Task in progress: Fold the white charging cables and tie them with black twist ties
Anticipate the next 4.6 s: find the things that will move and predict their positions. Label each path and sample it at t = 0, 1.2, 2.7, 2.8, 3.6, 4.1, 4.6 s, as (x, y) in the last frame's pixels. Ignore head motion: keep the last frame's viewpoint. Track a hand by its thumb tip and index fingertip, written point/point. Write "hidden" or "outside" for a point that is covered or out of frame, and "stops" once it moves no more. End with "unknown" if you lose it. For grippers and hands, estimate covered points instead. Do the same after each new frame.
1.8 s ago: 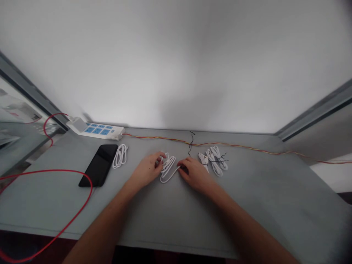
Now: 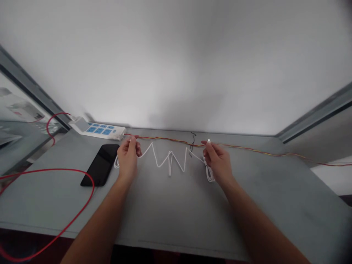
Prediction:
left hand: (136, 137)/(138, 137) (157, 154)/(158, 150) (163, 166)/(165, 165) (163, 166)/(165, 165) (164, 166)/(165, 164) (164, 163)/(165, 162) (170, 165)/(162, 165)
right hand: (208, 142)/(200, 142) (192, 156)/(188, 154) (186, 167)/(181, 165) (186, 166)/(181, 165) (186, 167)/(182, 166) (186, 162)/(183, 162) (179, 167)/(184, 163)

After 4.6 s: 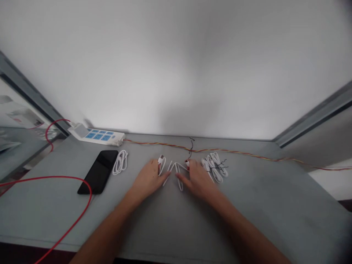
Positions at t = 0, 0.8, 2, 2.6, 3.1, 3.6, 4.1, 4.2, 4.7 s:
white charging cable: (174, 169) (176, 160) (177, 169) (176, 167) (176, 167) (181, 164) stops
left hand: (169, 170)/(162, 171) (167, 160)/(168, 157) (164, 171)/(161, 172) (158, 166)/(164, 166) (167, 171)/(166, 174) (179, 169)/(171, 158) (177, 169)/(174, 167) (176, 168)/(170, 166) (176, 168)/(171, 166)
right hand: (178, 172)/(184, 168) (183, 164)/(195, 162) (180, 168)/(189, 165) (181, 167)/(188, 165) (179, 168)/(186, 165) (179, 165)/(191, 163) (180, 164)/(186, 157) (180, 164)/(184, 161) (179, 165)/(188, 163)

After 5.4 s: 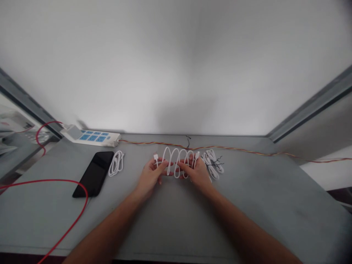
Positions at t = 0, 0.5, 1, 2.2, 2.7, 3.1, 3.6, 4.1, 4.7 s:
white charging cable: (177, 162) (178, 164) (176, 163) (176, 161) (176, 162) (176, 162) (176, 163) (173, 169) (174, 173)
left hand: (169, 160)/(165, 161) (175, 169)/(175, 164) (173, 166)/(171, 163) (171, 165)/(170, 162) (171, 165)/(170, 161) (171, 165)/(170, 161) (172, 166)/(170, 162) (166, 168)/(174, 166) (172, 177)/(175, 172)
right hand: (177, 162)/(186, 161) (176, 164)/(186, 161) (176, 163)/(186, 161) (178, 162)/(186, 158) (183, 157)/(185, 156) (187, 156)/(185, 154) (184, 156)/(180, 154) (178, 163)/(178, 175) (175, 172)/(170, 165)

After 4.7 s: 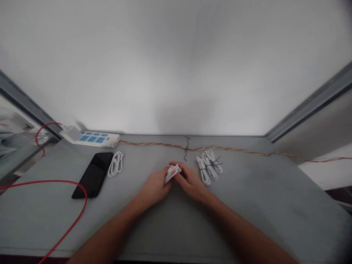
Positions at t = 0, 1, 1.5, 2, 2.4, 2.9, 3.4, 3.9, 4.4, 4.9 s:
white charging cable: (173, 173) (172, 168) (164, 161) (165, 162) (167, 165) (173, 168) (172, 166) (174, 167) (174, 166) (173, 169)
black twist tie: (185, 153) (185, 153) (184, 155) (184, 163) (181, 162) (170, 169) (170, 171) (170, 171) (172, 172) (173, 169)
left hand: (171, 178)/(174, 173) (171, 171)/(172, 181) (165, 161)/(163, 170) (167, 161)/(163, 170) (172, 168)/(172, 176) (171, 169)/(175, 175) (171, 168)/(171, 178) (170, 174)/(173, 165) (170, 177)/(173, 163) (173, 179)/(176, 161)
right hand: (174, 172)/(169, 165) (181, 162)/(176, 158) (188, 165)/(186, 160) (187, 165)/(189, 164) (186, 162)/(186, 164) (171, 171)/(170, 175) (170, 172)/(172, 179) (170, 167)/(173, 180) (170, 173)/(173, 178) (175, 170)/(177, 173)

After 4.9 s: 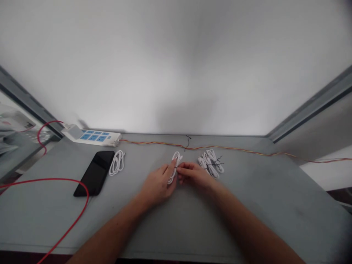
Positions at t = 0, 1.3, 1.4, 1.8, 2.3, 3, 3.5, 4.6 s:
white charging cable: (174, 168) (175, 177) (179, 171) (178, 169) (194, 170) (192, 161) stops
white charging cable: (117, 163) (117, 163) (117, 163) (117, 163) (126, 158) (170, 165) (172, 167) (180, 164)
black twist tie: (176, 168) (174, 172) (178, 172) (178, 170) (191, 168) hidden hidden hidden
left hand: (174, 178)/(178, 160) (171, 174)/(176, 167) (173, 173)/(174, 172) (163, 164)/(161, 163) (144, 163)/(143, 156) (167, 171)/(166, 167) (168, 172)/(167, 173) (149, 152)/(148, 150)
right hand: (177, 169)/(178, 172) (178, 174)/(179, 179) (178, 174)/(180, 179) (180, 169)/(181, 175) (193, 156)/(195, 160) (181, 170)/(175, 167) (179, 169)/(177, 169) (197, 147)/(191, 150)

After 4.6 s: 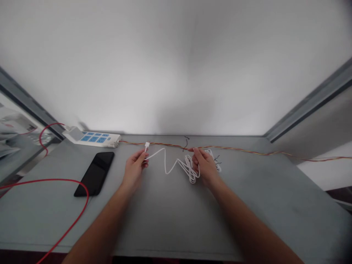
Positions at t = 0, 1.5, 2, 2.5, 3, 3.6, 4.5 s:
white charging cable: (177, 164) (171, 163) (168, 162) (163, 158) (164, 156) (159, 159) (166, 163)
left hand: (148, 152)/(147, 150) (162, 165)/(164, 166) (172, 167)/(160, 167) (167, 163)/(156, 167) (167, 162)/(158, 166) (164, 160)/(160, 159) (171, 168)/(160, 168)
right hand: (194, 147)/(188, 151) (180, 170)/(182, 172) (174, 170)/(173, 170) (173, 166)/(175, 168) (176, 163)/(174, 164) (174, 168)/(170, 169) (173, 167)/(172, 158)

